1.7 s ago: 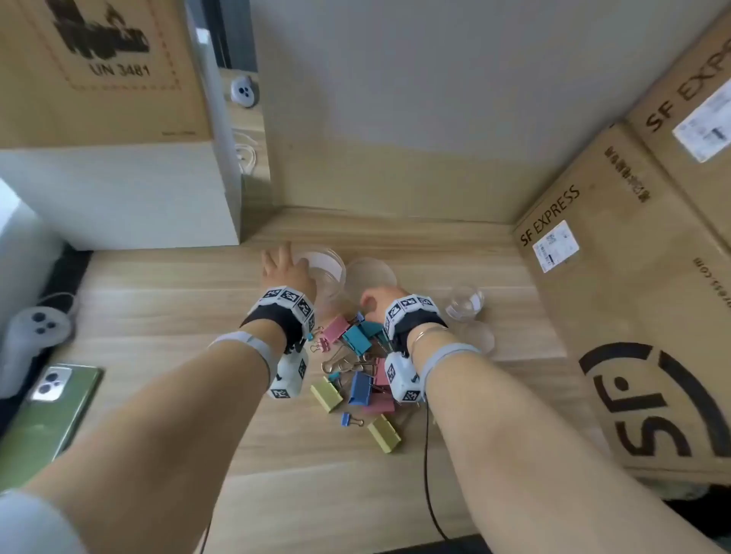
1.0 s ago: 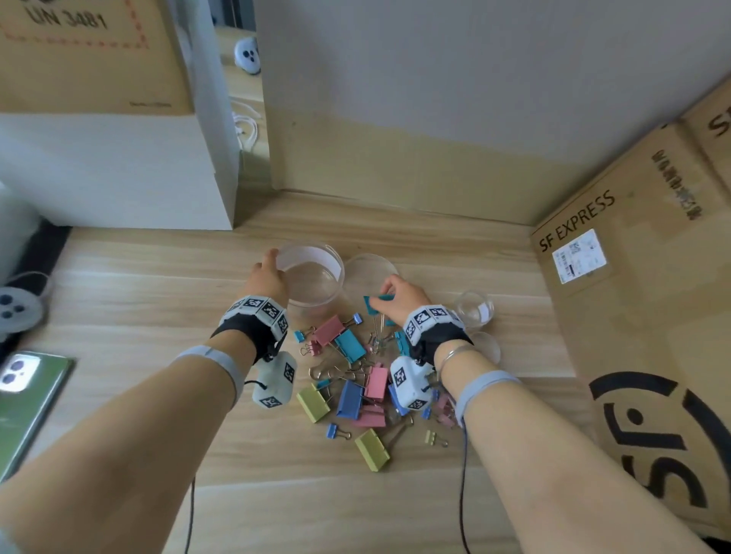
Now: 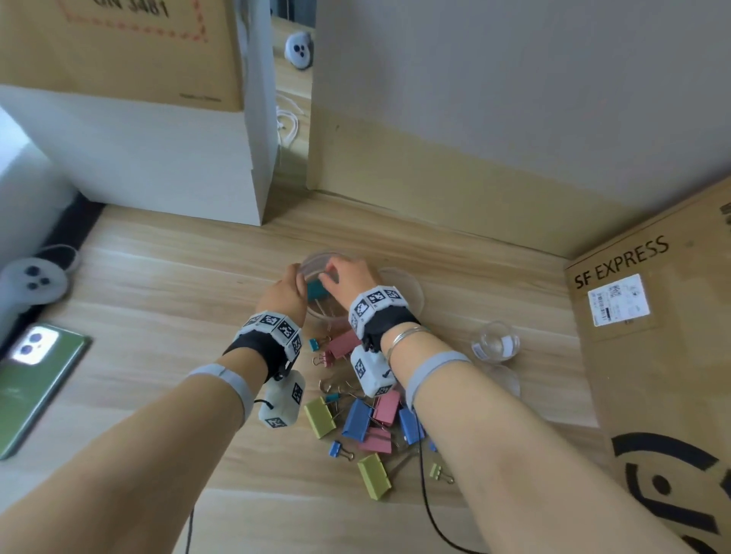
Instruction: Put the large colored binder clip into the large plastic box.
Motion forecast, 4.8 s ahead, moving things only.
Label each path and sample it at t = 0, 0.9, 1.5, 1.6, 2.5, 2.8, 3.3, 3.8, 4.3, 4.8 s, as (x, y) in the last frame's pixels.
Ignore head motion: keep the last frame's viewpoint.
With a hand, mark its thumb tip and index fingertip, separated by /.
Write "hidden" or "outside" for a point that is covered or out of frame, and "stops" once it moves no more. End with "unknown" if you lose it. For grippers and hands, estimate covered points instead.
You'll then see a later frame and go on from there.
large teal binder clip: (372, 350) (383, 329) (322, 295) (336, 311) stops
large pink binder clip: (342, 345) (342, 345) (342, 345) (342, 345) (358, 270) (306, 316) (301, 326) stops
large teal binder clip: (424, 375) (424, 375) (424, 375) (424, 375) (424, 375) (424, 375) (424, 375) (410, 339) (312, 307) (325, 342)
left hand: (300, 272)/(299, 270) (299, 272)/(297, 275) (282, 283)/(284, 286) (282, 286)/(283, 287) (283, 289)/(286, 286) (287, 290)/(289, 287) stops
right hand: (322, 271)/(329, 269) (366, 333)/(368, 324) (318, 296)/(308, 286) (340, 273)/(332, 271) (347, 294)/(356, 265) (300, 334)/(302, 302) (405, 357)/(402, 336) (400, 346)/(396, 337) (325, 312)/(331, 308) (333, 304)/(338, 314)

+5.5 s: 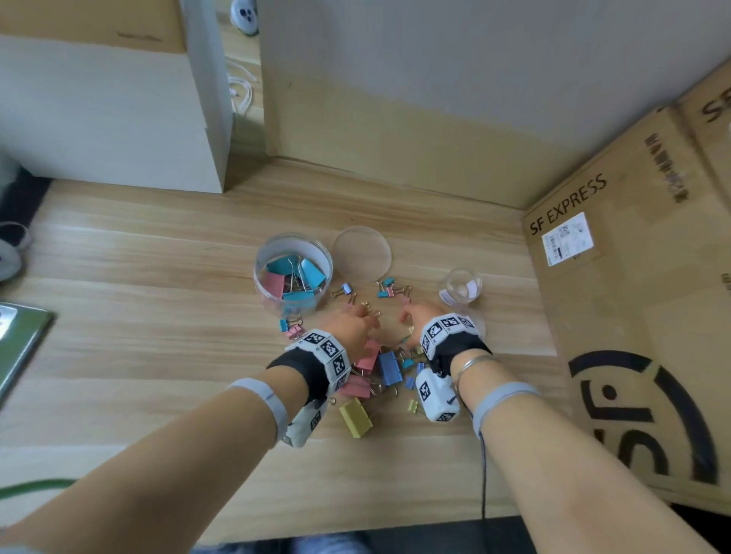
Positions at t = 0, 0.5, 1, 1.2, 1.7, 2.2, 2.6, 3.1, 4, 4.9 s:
large pink binder clip: (368, 355) (377, 335) (329, 251) (311, 265) (311, 265) (310, 268) stops
large yellow binder clip: hidden (416, 343) (383, 298) (373, 291) (380, 274) (300, 274) (281, 290) (284, 290) stops
large blue binder clip: (333, 367) (333, 367) (333, 367) (333, 367) (333, 367) (333, 367) (333, 367) (333, 367) (332, 352) (356, 281)
left hand: (372, 345)/(378, 322) (381, 347)/(383, 322) (337, 272)/(340, 238) (315, 280)/(313, 252) (313, 277)/(302, 258) (260, 230)/(265, 231) (263, 239)/(260, 245) (297, 265)/(299, 257) (321, 363)/(314, 334) (290, 272)/(300, 252)
right hand: (411, 343)/(402, 321) (419, 340)/(408, 331) (382, 290)/(371, 291) (372, 283)/(362, 284) (378, 262)/(371, 262) (301, 260)/(308, 259) (290, 273)/(285, 270) (330, 258)/(337, 269) (324, 372)/(326, 341) (351, 278)/(355, 268)

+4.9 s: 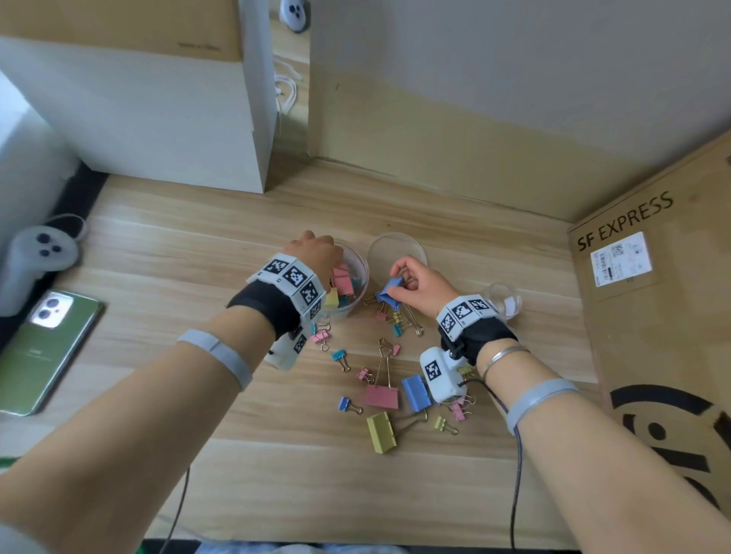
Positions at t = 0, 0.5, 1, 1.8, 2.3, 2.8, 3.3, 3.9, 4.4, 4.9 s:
large blue binder clip: (391, 292) (344, 242) (325, 257) (341, 244) (337, 251) (333, 260) stops
large pink binder clip: (380, 396) (380, 396) (380, 396) (380, 396) (380, 396) (380, 396) (380, 396) (394, 386) (407, 289) (351, 285)
large blue binder clip: (416, 393) (416, 393) (416, 393) (416, 393) (416, 393) (416, 393) (416, 393) (412, 383) (413, 306) (394, 278)
left hand: (326, 280)/(337, 259) (310, 242)/(319, 229) (303, 263)/(309, 243) (307, 267)/(310, 245) (311, 273)/(313, 245) (314, 265)/(312, 240) (399, 320)/(408, 313) (406, 397)/(401, 376) (408, 281)/(396, 284) (353, 272)/(341, 283)
right hand: (387, 289)/(391, 279) (336, 235)/(347, 230) (333, 233)/(341, 240) (350, 227)/(360, 232) (347, 236)/(356, 240) (349, 252)/(343, 253) (401, 345)/(401, 342) (409, 374)/(411, 367) (410, 285)/(414, 292) (395, 263)/(396, 266)

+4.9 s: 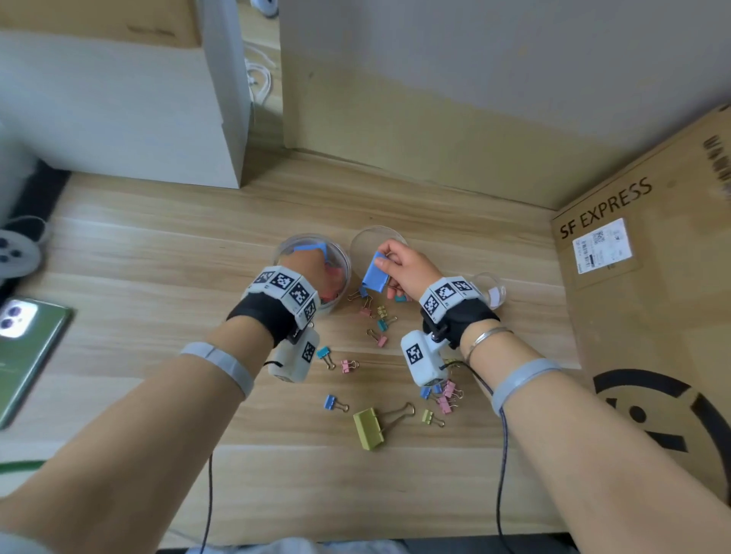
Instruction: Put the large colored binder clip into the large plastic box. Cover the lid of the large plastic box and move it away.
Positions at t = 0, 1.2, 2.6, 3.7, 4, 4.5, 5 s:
large clear round lid: (377, 252) (377, 252) (377, 252) (377, 252) (373, 250) (370, 221) (333, 213)
large blue binder clip: (376, 273) (310, 294) stops
large yellow binder clip: (368, 428) (368, 428) (345, 301) (305, 260) (301, 257) (299, 261) (296, 265)
left hand: (334, 268)/(321, 280) (281, 246)/(285, 248) (287, 250)/(289, 231) (300, 241)/(292, 239) (303, 254)/(293, 238) (314, 233)/(307, 223) (297, 228)/(299, 222)
right hand: (377, 258)/(378, 261) (297, 281)/(291, 275) (358, 296)/(352, 293) (337, 228)/(335, 227) (357, 272)/(370, 224) (356, 256)/(365, 184) (365, 187)/(356, 189)

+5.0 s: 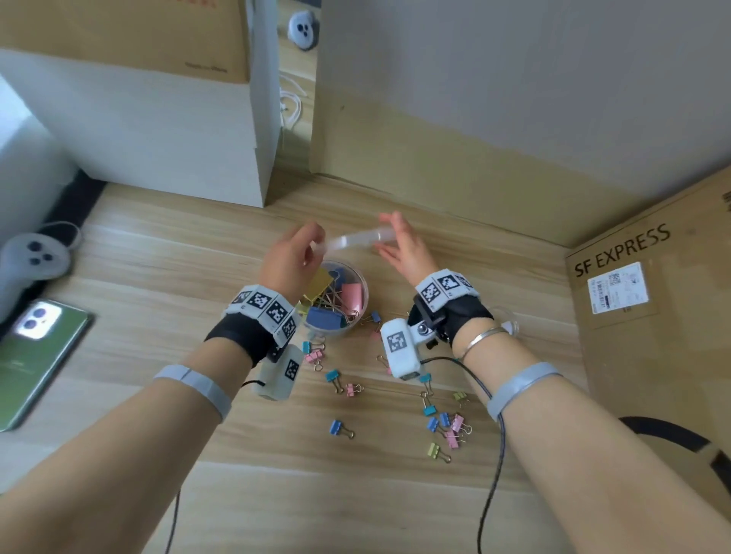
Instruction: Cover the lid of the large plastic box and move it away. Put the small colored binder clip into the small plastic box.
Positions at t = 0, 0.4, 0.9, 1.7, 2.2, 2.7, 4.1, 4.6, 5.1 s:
large clear plastic box: (332, 299) (332, 299) (332, 299) (332, 299) (332, 299) (347, 259) (359, 209) stops
large clear round lid: (355, 240) (333, 282) (328, 292) (322, 290) (324, 290) (347, 248) (361, 196) stops
small clear plastic box: (507, 328) (507, 328) (507, 328) (507, 328) (507, 328) (507, 328) (518, 321) (458, 301) (446, 315)
large pink binder clip: (352, 298) (352, 298) (352, 298) hidden hidden (368, 256) (380, 207) stops
large blue binder clip: (324, 319) (324, 319) (324, 319) hidden hidden (342, 268) (352, 212) stops
large yellow binder clip: (316, 284) (316, 284) (316, 284) (316, 284) (316, 284) (337, 236) (352, 187) stops
bunch of small teal and pink binder clips: hidden hidden hidden hidden hidden hidden (401, 335) (402, 353) (393, 355)
left hand: (319, 252)/(321, 246) (292, 284)/(317, 255) (279, 291)/(308, 266) (323, 346)/(300, 271) (320, 342)/(302, 270) (333, 291)/(312, 240) (406, 346)/(404, 313) (396, 359)/(411, 337) (394, 355)/(398, 346)
right hand: (388, 217)/(377, 218) (355, 267)/(352, 238) (347, 277)/(340, 247) (290, 319)/(317, 255) (299, 328)/(315, 256) (365, 243)/(365, 243) (457, 311)/(448, 297) (424, 311)/(433, 280) (424, 352)/(440, 335)

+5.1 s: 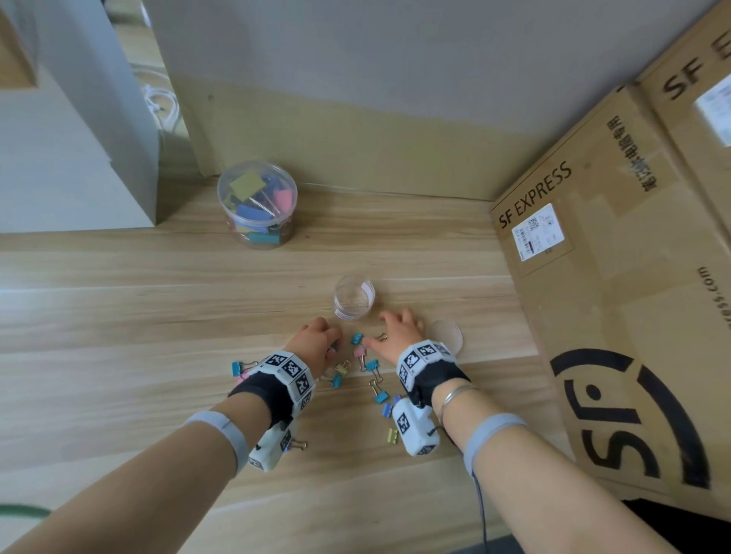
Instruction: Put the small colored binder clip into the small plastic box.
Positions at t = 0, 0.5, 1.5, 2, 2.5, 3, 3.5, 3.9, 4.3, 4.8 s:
bunch of small teal and pink binder clips: (333, 352) (337, 348) (353, 287) (351, 307) stops
bunch of small teal binder clips: hidden hidden (371, 369) (371, 369) (371, 369) (367, 364) (380, 318) (340, 306) stops
left hand: (334, 352)/(338, 340) (330, 352)/(343, 337) (358, 291)/(357, 277) (309, 301)/(320, 281) (296, 316)/(302, 311) (346, 306)/(344, 293) (312, 319)/(312, 320) (310, 364)/(313, 342) (305, 396)/(317, 364) (302, 376)/(307, 367)
right hand: (364, 340)/(379, 318) (357, 358)/(348, 342) (381, 288)/(373, 270) (380, 306)/(368, 276) (367, 399)/(357, 345) (369, 374)/(362, 364) (375, 328)/(372, 319) (347, 311)/(339, 302) (333, 396)/(323, 362) (351, 356)/(341, 358)

